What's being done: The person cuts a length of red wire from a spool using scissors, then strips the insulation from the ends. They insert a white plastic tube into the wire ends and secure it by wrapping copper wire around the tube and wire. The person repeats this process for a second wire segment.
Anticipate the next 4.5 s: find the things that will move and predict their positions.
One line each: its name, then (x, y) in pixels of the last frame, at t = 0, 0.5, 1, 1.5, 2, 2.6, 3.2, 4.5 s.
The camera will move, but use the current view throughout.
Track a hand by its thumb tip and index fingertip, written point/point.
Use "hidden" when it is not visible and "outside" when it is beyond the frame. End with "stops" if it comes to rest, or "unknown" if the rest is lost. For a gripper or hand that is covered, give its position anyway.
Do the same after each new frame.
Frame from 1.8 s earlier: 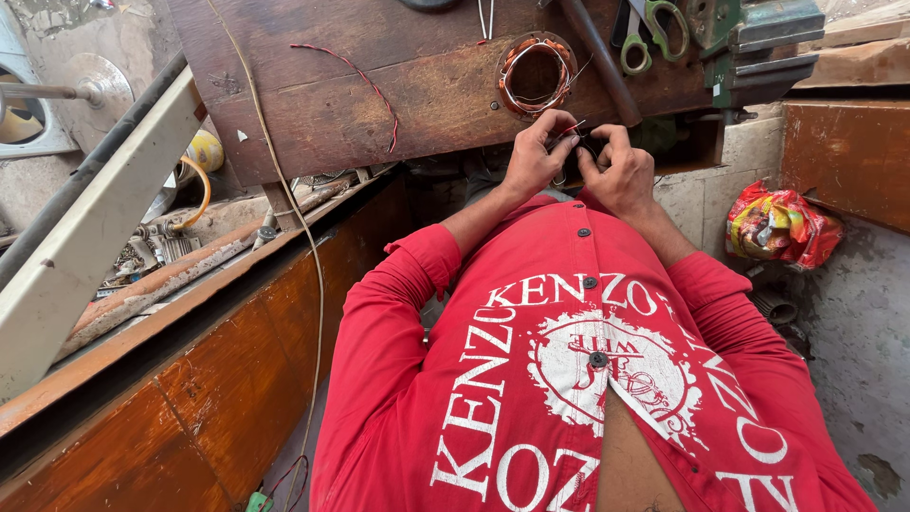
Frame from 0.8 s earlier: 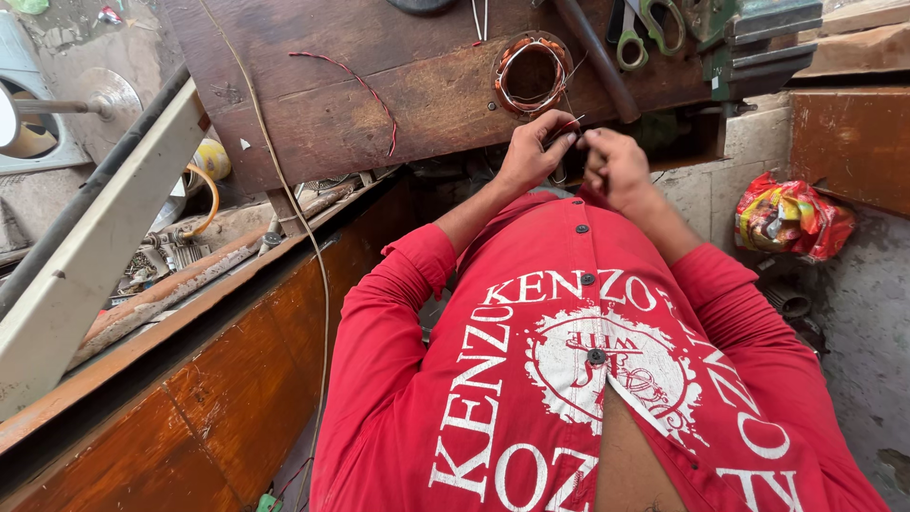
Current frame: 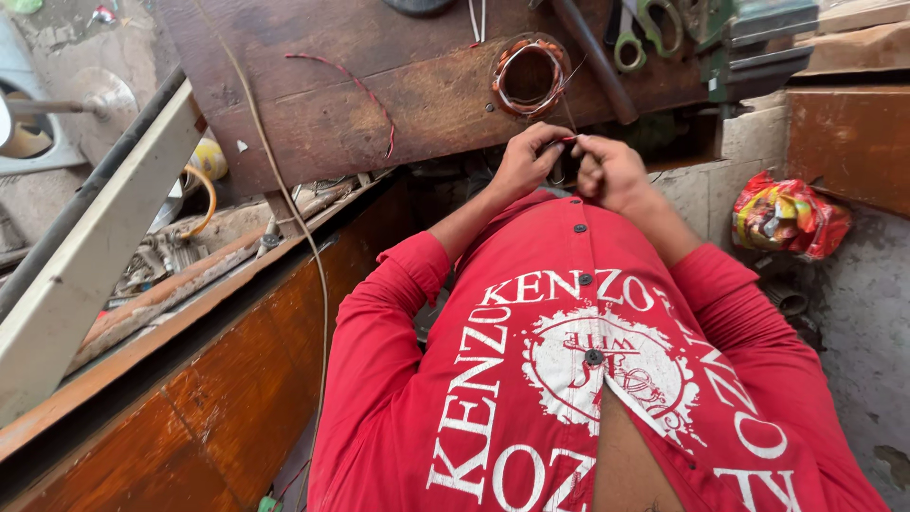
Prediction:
right hand: (579, 136)/(576, 151) (576, 148)/(580, 147) (584, 137)/(584, 141) (579, 138)/(578, 152) (586, 144)/(586, 149) (587, 144)/(590, 138) (585, 137)/(591, 133) (574, 141)/(577, 145)

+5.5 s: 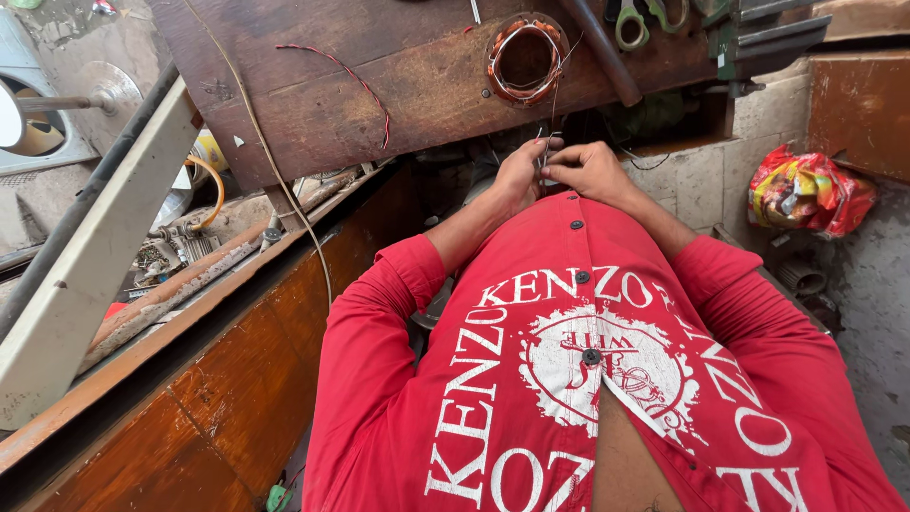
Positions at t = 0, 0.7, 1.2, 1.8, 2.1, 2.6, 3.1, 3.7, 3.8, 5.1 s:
long red and black twisted wire: (543, 168) (556, 170) (562, 164) (543, 157) (546, 163) (554, 153) hidden hidden hidden hidden
white plastic sleeve tube: (546, 154) (556, 141) (556, 137) (559, 136) (560, 135) (563, 134) (556, 127) stops
left hand: (539, 140)/(558, 139) (542, 143)/(564, 147) (541, 145)/(563, 154) (533, 139)/(543, 136) (538, 136)/(541, 132) (553, 145)/(554, 139) (558, 153)/(559, 144) (557, 156)/(558, 143) (558, 157)/(560, 143) (553, 159)/(562, 136)
right hand: (547, 168)/(545, 163) (551, 146)/(551, 150) (558, 123)/(551, 129) (546, 120)/(559, 98) (552, 119)/(557, 115) (568, 149)/(571, 138) (566, 156)/(570, 152) (571, 151)/(573, 135) (570, 149)/(573, 139) (568, 148)/(567, 143)

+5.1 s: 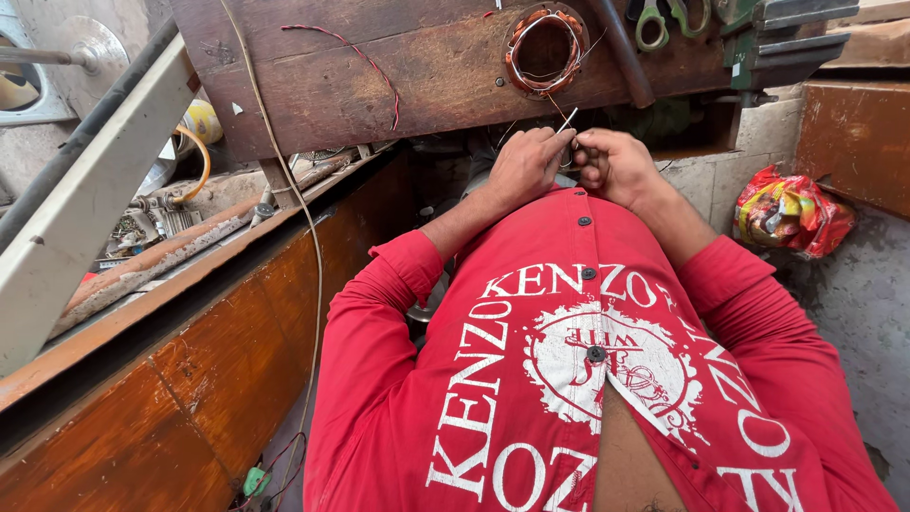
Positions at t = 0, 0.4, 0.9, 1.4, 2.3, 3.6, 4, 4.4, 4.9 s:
right hand: (577, 144)/(575, 139) (574, 139)/(579, 135) (574, 143)/(578, 137) (573, 145)/(573, 140) (576, 154)/(580, 132) (579, 150)/(583, 145) (581, 141)/(589, 136) (589, 124)/(584, 144) (597, 123)/(583, 144)

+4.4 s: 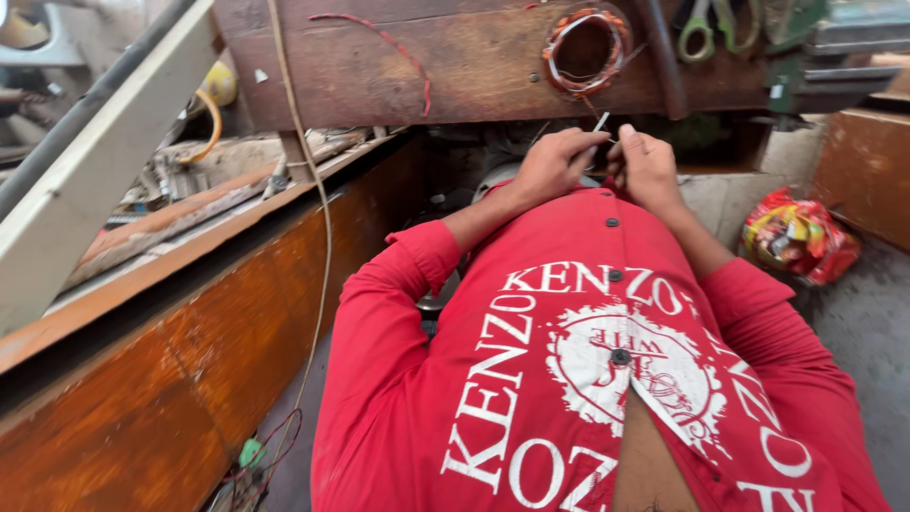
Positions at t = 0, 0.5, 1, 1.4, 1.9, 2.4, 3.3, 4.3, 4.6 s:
long red and black twisted wire: hidden (607, 144) (621, 155) (628, 138) (666, 163) (678, 153) (676, 143) (670, 139) (661, 134)
white plastic sleeve tube: hidden hidden (625, 170) (642, 152) (640, 147) (657, 139) (656, 125) (636, 110) (627, 108)
white plastic sleeve tube: (601, 122) (607, 123) (615, 120) (613, 113) (635, 136) (646, 121) (654, 106) (652, 103) (646, 104)
left hand: (593, 150)/(607, 134) (598, 153)/(608, 137) (615, 153)/(618, 132) (625, 141)/(629, 122) (615, 122)/(621, 113) (644, 107)/(647, 114) (655, 100)/(649, 116) (609, 118)/(612, 89) (602, 100)/(611, 56)
right hand: (621, 130)/(613, 149) (630, 130)/(612, 149) (621, 185)/(639, 155) (650, 159)/(657, 148) (660, 161)/(665, 149) (683, 158)/(685, 157) (683, 155)/(685, 149) (668, 128)/(661, 113) (653, 121)/(643, 110)

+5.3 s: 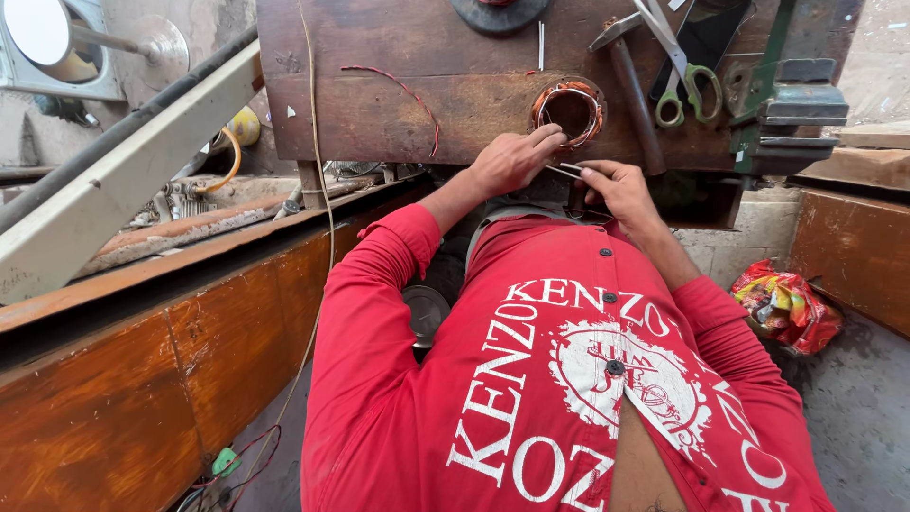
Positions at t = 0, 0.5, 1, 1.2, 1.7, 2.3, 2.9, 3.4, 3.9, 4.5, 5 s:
long red and black twisted wire: (590, 182) (575, 175) (575, 172) (586, 164) (609, 146) (611, 140) (601, 147) (598, 149) (600, 149) (593, 146) (593, 146)
white plastic sleeve tube: (562, 172) (559, 166) (555, 159) (574, 150) (599, 142) (603, 136) (585, 144) stops
white plastic sleeve tube: (572, 166) (561, 161) (565, 159) (576, 148) (595, 140) (599, 134) (587, 142) stops
left hand: (543, 162)/(558, 138) (544, 164)/(542, 156) (544, 157)/(549, 144) (554, 154)/(556, 145) (580, 157)/(592, 136) (585, 151)/(592, 136) (568, 145)/(579, 132) (569, 147)/(570, 132) (563, 153)/(565, 143) (559, 153)/(567, 143) (571, 151)/(572, 139)
right hand: (586, 172)/(577, 166) (573, 167)/(568, 161) (559, 170)/(561, 149) (577, 160)/(576, 143) (611, 147)/(613, 141) (609, 140)/(610, 135) (600, 147)/(598, 140) (597, 148)/(596, 145) (601, 147)/(599, 144) (592, 145)/(590, 143) (591, 145)/(596, 140)

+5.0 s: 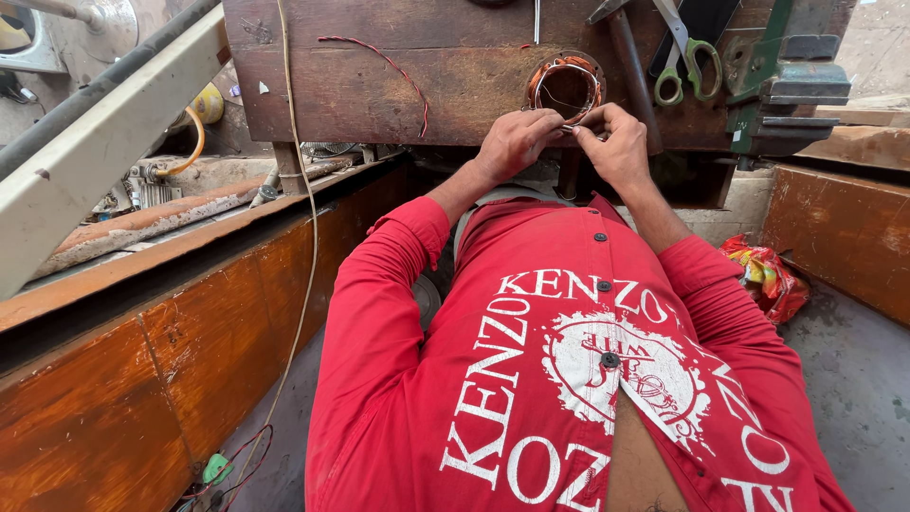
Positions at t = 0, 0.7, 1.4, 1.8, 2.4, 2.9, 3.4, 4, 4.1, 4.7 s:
long red and black twisted wire: (580, 131) (580, 124) (648, 105) (687, 27) outside (709, 3) (677, 40) (646, 83) (641, 91) (602, 146)
white plastic sleeve tube: (567, 131) (567, 125) (583, 124) (583, 115) (575, 110) (575, 124) stops
white plastic sleeve tube: (570, 127) (570, 121) (589, 120) (592, 111) (576, 106) hidden hidden (564, 77) (552, 91) (593, 207)
short red twisted wire piece: (395, 65) (395, 65) (395, 65) (395, 65) (395, 65) (395, 65) (423, 72) (452, 36) (503, 65) hidden
left hand: (557, 136)/(559, 123) (564, 130)/(564, 119) (566, 130)/(562, 125) (567, 126)/(563, 120) (568, 125)/(562, 108) (380, 109)/(381, 114) (350, 18)/(344, 21) (444, 63)/(451, 42) (478, 98)/(490, 84) (548, 232)/(555, 219)
right hand: (578, 128)/(583, 123) (578, 120)/(586, 116) (713, 93)/(717, 74) (624, 70)/(644, 72) (574, 29)/(584, 23) (559, 14)/outside (575, 13)/(586, 3) (557, 92)/(555, 85) (543, 102)/(540, 100) (577, 227)/(584, 223)

